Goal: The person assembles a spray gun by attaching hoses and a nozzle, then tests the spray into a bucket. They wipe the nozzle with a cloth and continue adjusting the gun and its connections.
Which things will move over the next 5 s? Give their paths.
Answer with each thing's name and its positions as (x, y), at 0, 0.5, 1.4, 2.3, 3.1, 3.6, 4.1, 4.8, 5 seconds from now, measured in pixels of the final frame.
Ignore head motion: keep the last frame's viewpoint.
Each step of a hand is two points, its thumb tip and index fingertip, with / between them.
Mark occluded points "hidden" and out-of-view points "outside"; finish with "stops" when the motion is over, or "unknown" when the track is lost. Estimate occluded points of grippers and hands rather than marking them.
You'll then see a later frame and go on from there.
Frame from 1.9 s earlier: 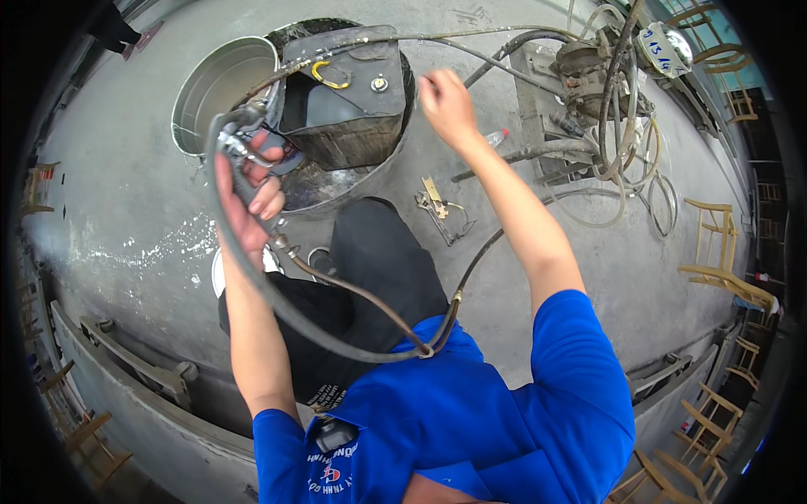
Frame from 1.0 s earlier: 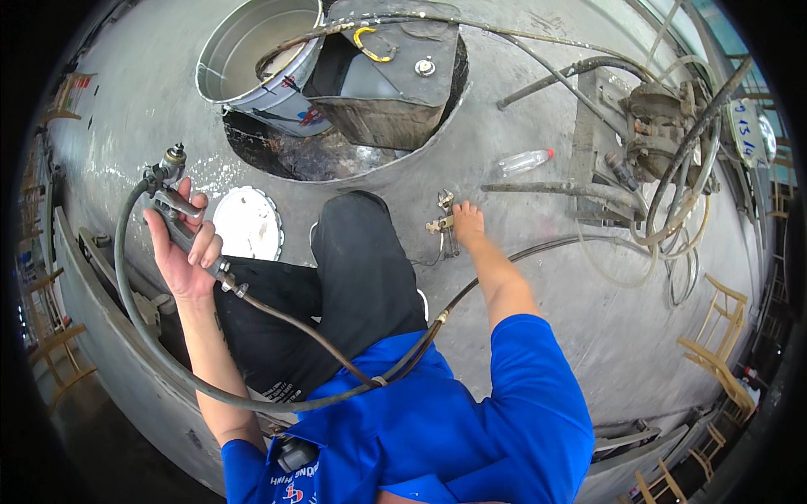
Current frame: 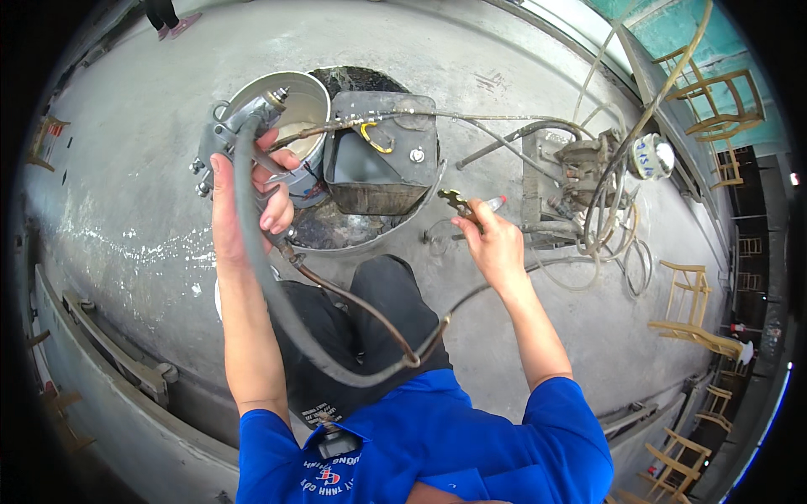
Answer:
grey metal spray gun with hoses: (235, 136) (190, 137) (241, 73) (277, 136) (318, 209) (310, 205) (208, 167) (229, 155) (227, 165)
flat brass wrench with wire ring: (459, 205) (273, 17) outside (321, 81) (334, 134) (439, 79) (493, 201) (379, 127) hidden
small metal nozzle: (281, 93) (255, 93) (324, 36) hidden hidden (323, 174) (246, 140) (266, 122) (264, 142)
left hand: (208, 160)/(272, 134) (149, 150)/(227, 155) (217, 52)/(284, 89) (237, 125)/(282, 162) (285, 218)/(335, 243) (292, 204)/(347, 211) (214, 175)/(243, 178) (237, 160)/(251, 169) (236, 171)/(252, 180)
right hand: (464, 221)/(472, 204) (359, 69)/(330, 98) (343, 19)/(311, 61) (342, 118)/(339, 160) (347, 167)/(362, 173) (439, 104)/(433, 127) (494, 212)/(491, 221) (260, 107)/(264, 129) (258, 130)/(263, 147)

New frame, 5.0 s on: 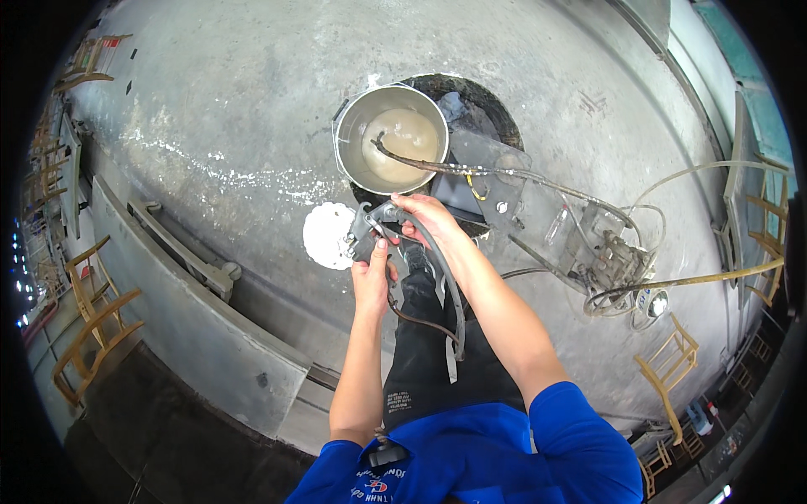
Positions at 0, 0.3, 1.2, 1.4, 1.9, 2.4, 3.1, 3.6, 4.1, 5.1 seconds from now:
grey metal spray gun with hoses: (371, 224) (356, 217) (343, 208) (343, 207) (342, 206) stops
small metal nozzle: (397, 203) (378, 197) (365, 187) (363, 186) (364, 185) (363, 185) (365, 182) (363, 181) (365, 180) (374, 170)
left hand: (381, 239)/(388, 238) (364, 229)/(373, 232) (353, 219)/(364, 225) (353, 218)/(362, 223) (350, 217)/(358, 217) (351, 216)/(358, 217) (353, 212)/(357, 214) (352, 212)/(358, 212) (353, 212)/(357, 211) (348, 214)/(352, 207)
right hand: (394, 193)/(395, 204) (379, 189)/(374, 196) (363, 180)/(364, 185) (364, 183)/(364, 189) (365, 181)/(361, 187) (363, 183)/(361, 183) (365, 176)/(365, 169) (365, 174)/(364, 168) (364, 178)/(362, 168) (377, 166)/(374, 154)

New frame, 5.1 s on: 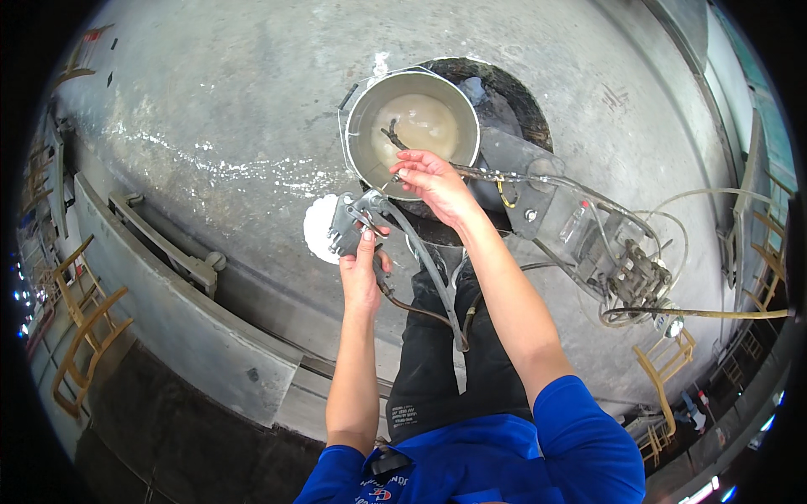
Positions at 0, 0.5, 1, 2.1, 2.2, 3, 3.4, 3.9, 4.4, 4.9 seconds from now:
grey metal spray gun with hoses: (356, 215) (356, 216) (368, 214) (364, 199) (367, 196) (362, 184) (363, 186) (371, 178) (364, 179) (363, 177)
small metal nozzle: (398, 176) (426, 173) (451, 178) (572, 256) (579, 265) hidden hidden hidden hidden hidden
left hand: (368, 231)/(371, 220) (348, 228)/(379, 219) (350, 225)/(392, 216) (356, 194)/(376, 192) (358, 190)/(376, 190) (367, 180)/(375, 187) (367, 182)/(379, 193) (380, 178)/(389, 197) (373, 177)/(380, 195) (372, 176)/(377, 192)
right hand: (403, 172)/(397, 156) (434, 164)/(421, 153) (461, 166)/(445, 151) (573, 238)/(565, 223) (583, 249)/(575, 236) (629, 297)/(628, 303) (624, 284)/(628, 302) (627, 288)/(632, 302) (623, 296)/(630, 302) (623, 299)/(629, 304)

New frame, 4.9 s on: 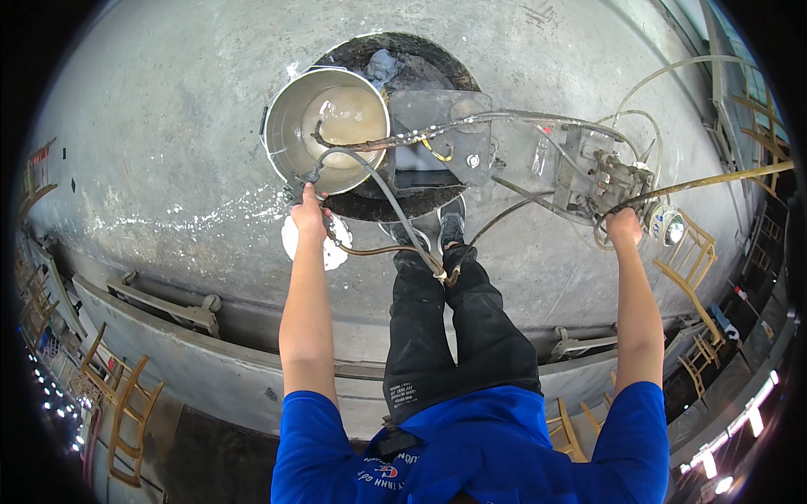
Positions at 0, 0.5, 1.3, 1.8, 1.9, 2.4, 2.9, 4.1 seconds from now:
right hand: (611, 216)/(621, 219) (611, 215)/(621, 218) (600, 216)/(623, 214) (586, 241)/(600, 232) (585, 244)/(596, 237) (582, 252)/(590, 247) (581, 264)/(587, 259) (577, 269)/(583, 264)

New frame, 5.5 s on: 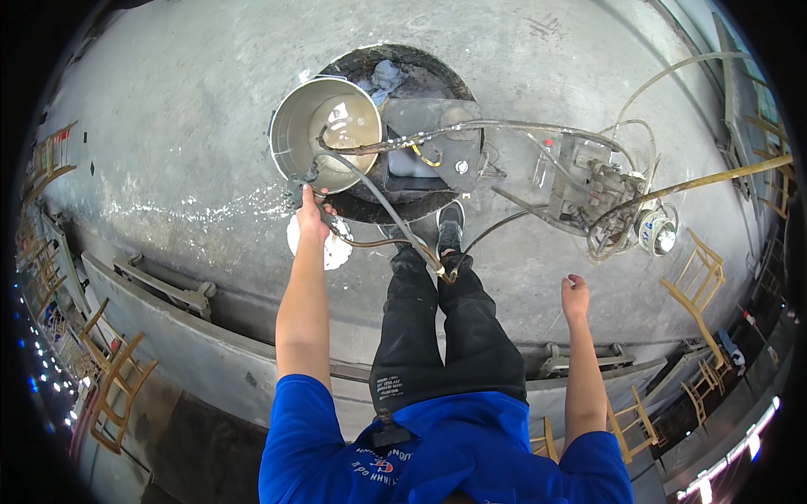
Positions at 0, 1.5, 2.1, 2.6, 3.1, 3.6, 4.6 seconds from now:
left hand: (305, 185)/(316, 189) (305, 186)/(319, 192) (305, 186)/(317, 188) (300, 186)/(313, 188) (299, 183)/(313, 185) (301, 182)/(312, 180) (316, 183)/(336, 184)
right hand: (565, 280)/(571, 277) (561, 284)/(568, 281) (560, 284)/(567, 280) (560, 281)/(566, 276) (611, 237)/(620, 216) (596, 235)/(612, 205) (598, 224)/(600, 185)

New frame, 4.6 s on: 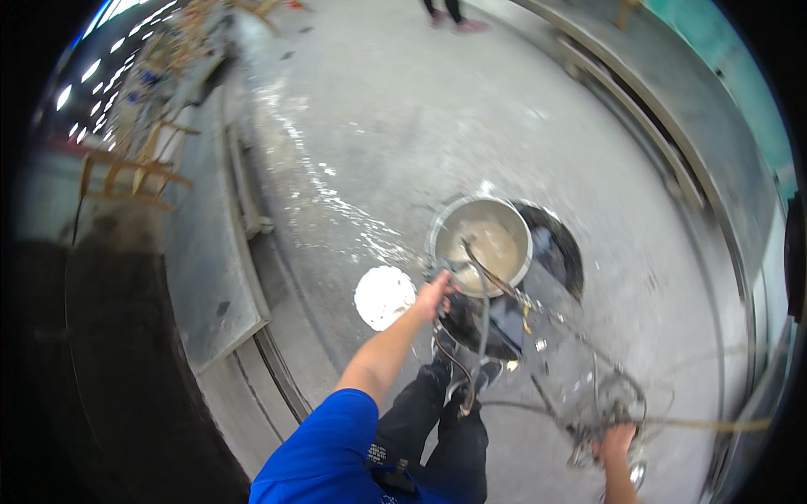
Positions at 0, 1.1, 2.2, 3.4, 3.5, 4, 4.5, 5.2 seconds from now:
grey metal spray gun with hoses: (441, 271) (438, 270) (452, 295) (477, 339) (478, 339) (491, 388) (530, 462) outside
small metal nozzle: hidden hidden (569, 375) (546, 365) (550, 368) (551, 407) (592, 470) outside
left hand: (446, 270)/(454, 283) (434, 268)/(447, 279) (437, 283)/(469, 305) (463, 339)/(484, 339) (466, 342)/(485, 343) (487, 400)/(511, 393) (525, 483)/(537, 471) outside
right hand: (591, 445)/(612, 419) (598, 433)/(613, 428) (574, 376)/(567, 365) (549, 374)/(552, 356) (552, 379)/(556, 360) (556, 411)/(555, 407) (607, 474)/(605, 468) outside

